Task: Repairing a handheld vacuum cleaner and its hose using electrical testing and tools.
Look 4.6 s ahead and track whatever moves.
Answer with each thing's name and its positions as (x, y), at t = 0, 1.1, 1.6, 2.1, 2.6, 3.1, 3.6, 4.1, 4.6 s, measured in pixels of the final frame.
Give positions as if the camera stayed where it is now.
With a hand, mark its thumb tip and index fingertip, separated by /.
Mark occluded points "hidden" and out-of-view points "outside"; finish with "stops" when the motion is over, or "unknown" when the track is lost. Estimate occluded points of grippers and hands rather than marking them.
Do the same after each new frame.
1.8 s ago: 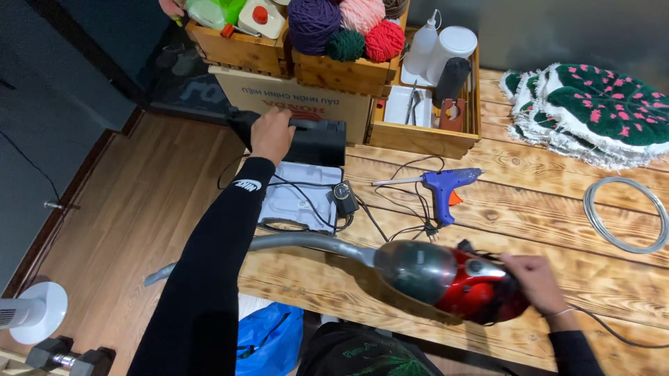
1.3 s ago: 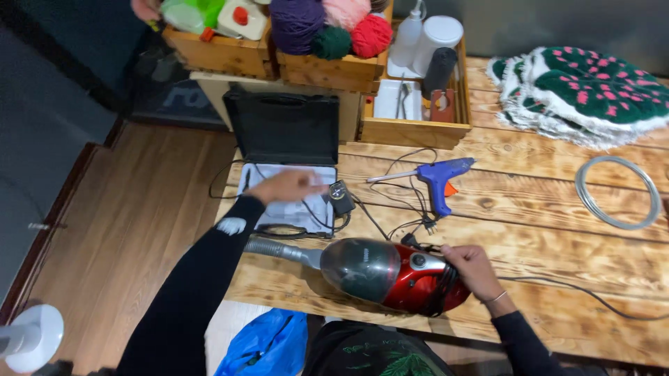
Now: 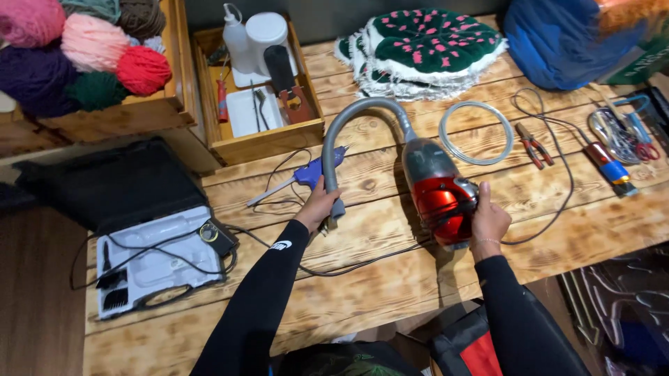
red handheld vacuum cleaner: (440, 193) (427, 168) stops
blue and maroon electric clipper: (609, 168) (609, 168) (609, 168) (609, 168) (609, 168) (609, 168) (593, 148) (593, 155) (664, 136)
left hand: (339, 191)/(320, 176) (243, 251)/(246, 249) (141, 251)/(140, 253) (238, 283)/(239, 260) (293, 253)/(274, 265) (387, 189)/(383, 194) (411, 177)/(398, 185) (402, 182)/(389, 189) (426, 171)/(415, 180)
right hand: (487, 185)/(476, 214) (379, 229)/(389, 221) (261, 277)/(263, 272) (252, 273)/(249, 250) (472, 254)/(476, 244) (506, 182)/(511, 178) (557, 154)/(576, 136) (566, 161)/(575, 148) (618, 156)/(633, 136)

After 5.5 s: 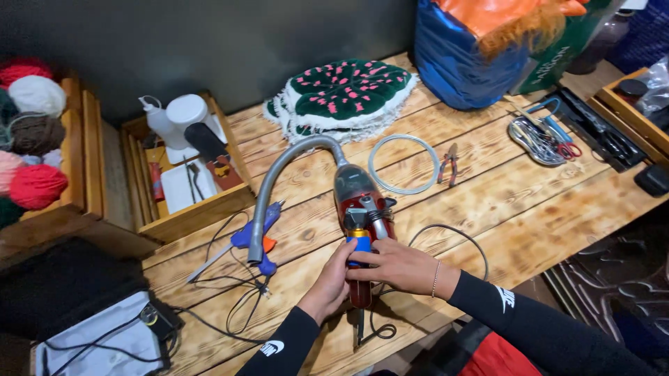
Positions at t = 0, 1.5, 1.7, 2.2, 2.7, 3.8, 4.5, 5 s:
red handheld vacuum cleaner: (362, 204) (362, 204) (362, 204) (362, 204) (362, 204) (349, 230) (323, 241) (321, 246)
gray flexible vacuum hose: (280, 162) (280, 162) (280, 162) (280, 162) (280, 162) (280, 162) (279, 171) (328, 155)
blue and maroon electric clipper: (360, 259) (302, 276) (327, 259) (337, 247) (317, 267) (256, 306) (187, 373) outside
black power cord with plug: (389, 203) (383, 215) (380, 219) (386, 224) (374, 235) (290, 286) (231, 353) (157, 351)
left hand: (352, 240)/(364, 239) (330, 271)/(329, 261) (350, 254)/(348, 244) (352, 246)/(351, 235) (334, 268)/(334, 261) (291, 299)/(290, 291) (223, 370)/(228, 358) outside/(153, 353)
right hand: (376, 277)/(348, 276) (380, 235)/(381, 207) (381, 232)/(377, 208) (384, 215)/(381, 220) (376, 242)/(380, 241) (346, 230)/(361, 213) (336, 216)/(344, 210) (322, 228)/(334, 220)

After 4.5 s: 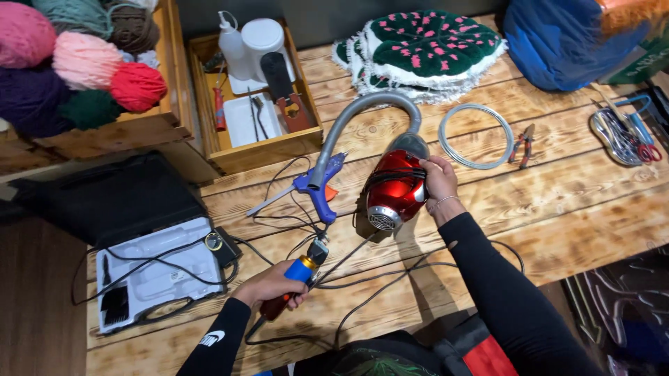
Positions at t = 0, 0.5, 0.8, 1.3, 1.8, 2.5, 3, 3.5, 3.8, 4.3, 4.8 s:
red handheld vacuum cleaner: (397, 185) (392, 190) (385, 184) (369, 178) stops
gray flexible vacuum hose: (352, 109) (399, 100) (410, 96) (393, 96) stops
black plastic case with white insert: (141, 240) (141, 240) (141, 240) (141, 240) (142, 232) (141, 258) (133, 257) stops
blue and maroon electric clipper: (294, 279) (214, 270) (147, 225) (135, 207) (72, 193) (43, 277) (26, 249) (48, 241) (77, 233) (279, 171) (467, 155)
black power cord with plug: (311, 274) (239, 260) (164, 207) (172, 193) (192, 163) (154, 177) (167, 184) (178, 187) (160, 182) stops
left hand: (305, 288)/(307, 278) (229, 281)/(234, 262) (169, 220)/(170, 209) (158, 203)/(161, 194) (103, 201)/(87, 179) (86, 279)/(72, 258) (74, 247)/(73, 239) (91, 234)/(94, 232) (111, 225)/(116, 224) (291, 164)/(297, 170) (369, 160)/(358, 158)
right hand: (421, 160)/(428, 156) (401, 171)/(413, 166) (390, 170)/(407, 162) (159, 208)/(160, 196) (197, 171)/(205, 166) (154, 178)/(155, 172) (161, 182)/(174, 178) (176, 186)/(180, 182) (165, 187)/(166, 170) (297, 177)/(294, 174) (454, 172)/(469, 161)

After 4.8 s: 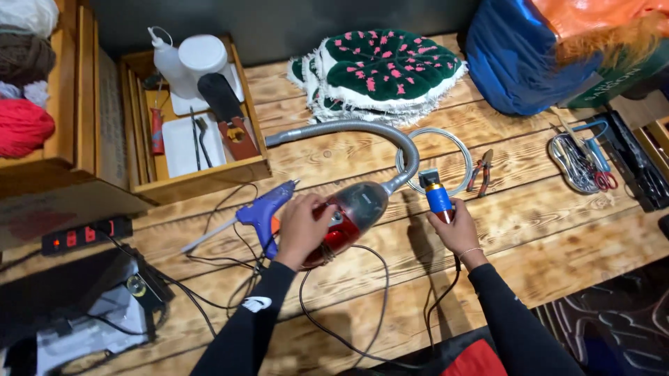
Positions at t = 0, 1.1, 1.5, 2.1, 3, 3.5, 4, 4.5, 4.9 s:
gray flexible vacuum hose: (366, 126) (391, 128) (393, 131) (522, 159) (491, 180) (475, 200) (475, 212) (529, 229) (533, 235)
blue and maroon electric clipper: (439, 201) (437, 213) (437, 213) (437, 213) (437, 213) (425, 213) (430, 211) (442, 205) (457, 209)
left hand: (334, 207)/(323, 203) (353, 219)/(337, 187) (352, 215)/(333, 189) (346, 211)/(333, 197) (384, 202)/(371, 193) (434, 212)/(411, 213) (435, 218)/(412, 207) (437, 201)/(434, 192) (459, 197)/(460, 193)
right hand: (426, 215)/(442, 203) (356, 136)/(358, 119) (333, 133)/(327, 120) (473, 90)/(489, 74) (429, 177)/(430, 177) (449, 173)/(443, 172) (455, 180)/(453, 179) (510, 176)/(500, 166) (525, 181)/(512, 174)

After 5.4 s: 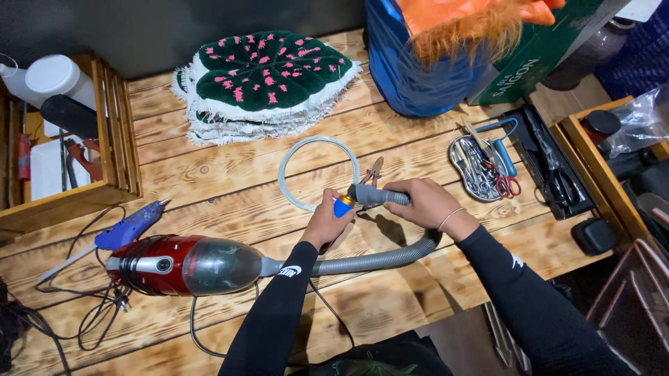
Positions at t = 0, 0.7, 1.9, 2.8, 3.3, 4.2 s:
gray flexible vacuum hose: (418, 251) (434, 242) (412, 288) (411, 307) (397, 289) (397, 285)
blue and maroon electric clipper: (339, 213) (354, 211) (363, 207) (373, 212) (387, 215) (396, 207)
left hand: (354, 211)/(339, 197) (354, 204)/(350, 198) (368, 211)/(355, 222) (376, 224)/(358, 216) (375, 211)/(375, 233) (387, 217)/(378, 231)
right hand: (387, 207)/(386, 191) (401, 202)/(394, 191) (405, 228)/(399, 229) (413, 242)/(412, 242) (400, 218)/(405, 219) (407, 210)/(413, 212)

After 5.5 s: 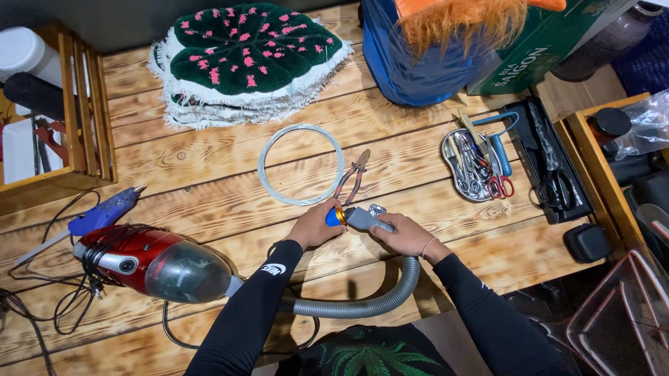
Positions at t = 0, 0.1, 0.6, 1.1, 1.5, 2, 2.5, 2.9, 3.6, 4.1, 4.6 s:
gray flexible vacuum hose: (382, 305) (382, 306) (388, 318) (380, 316) (376, 315) (376, 307) (376, 303) (374, 300) stops
small metal clipper blade head: (376, 210) (376, 210) (376, 210) (375, 208) (370, 210) (370, 204) (368, 198) (360, 190) (358, 188) (371, 189) (381, 185)
left hand: (346, 231)/(339, 212) (345, 232)/(338, 212) (342, 236)/(335, 218) (362, 207)/(370, 197) (364, 207)/(365, 206) (364, 206)/(363, 202) (363, 204)/(365, 199) (357, 195)/(356, 191) (351, 195)/(357, 184) (364, 190)/(367, 181) (373, 185)/(377, 180)
right hand: (373, 231)/(375, 229) (373, 230)/(374, 227) (392, 240)/(406, 243) (384, 228)/(400, 236) (379, 234)/(388, 233) (378, 232)/(388, 229) (376, 228)/(384, 224) (372, 224)/(378, 215) (371, 224)/(377, 214) (391, 224)/(403, 226) (452, 166)/(456, 167)

